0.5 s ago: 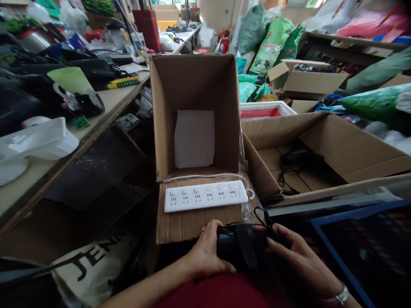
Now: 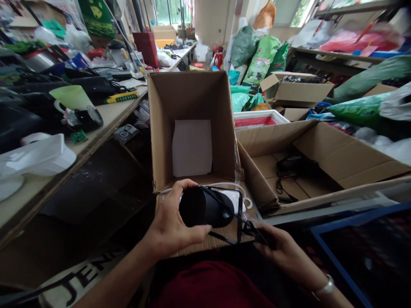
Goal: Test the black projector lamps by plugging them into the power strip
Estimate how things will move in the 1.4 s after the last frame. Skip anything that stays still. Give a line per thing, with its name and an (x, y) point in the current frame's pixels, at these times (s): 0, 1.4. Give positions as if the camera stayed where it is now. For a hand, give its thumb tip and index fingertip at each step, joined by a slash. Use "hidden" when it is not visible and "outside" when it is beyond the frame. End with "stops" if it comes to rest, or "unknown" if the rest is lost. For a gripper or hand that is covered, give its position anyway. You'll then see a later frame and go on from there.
black projector lamp with cord: (204, 207) (190, 171)
left hand: (207, 223)/(197, 188) (184, 179)/(184, 152)
right hand: (255, 242)/(250, 234) (232, 192)/(237, 198)

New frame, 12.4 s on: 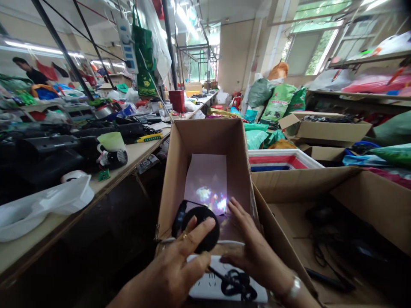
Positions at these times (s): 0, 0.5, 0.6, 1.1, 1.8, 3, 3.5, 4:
black projector lamp with cord: (198, 227) (203, 245) (204, 246) (197, 237) (202, 238) outside outside outside
left hand: (196, 262)/(211, 261) (190, 255)/(194, 212) (194, 255)/(203, 217) (191, 249)/(193, 215) (196, 251)/(195, 216) outside outside/(115, 282) outside
right hand: (228, 249)/(230, 207) (209, 242)/(205, 212) (213, 246)/(207, 214) (249, 288)/(236, 276) (245, 283)/(239, 272) (165, 276)/(168, 276) outside outside

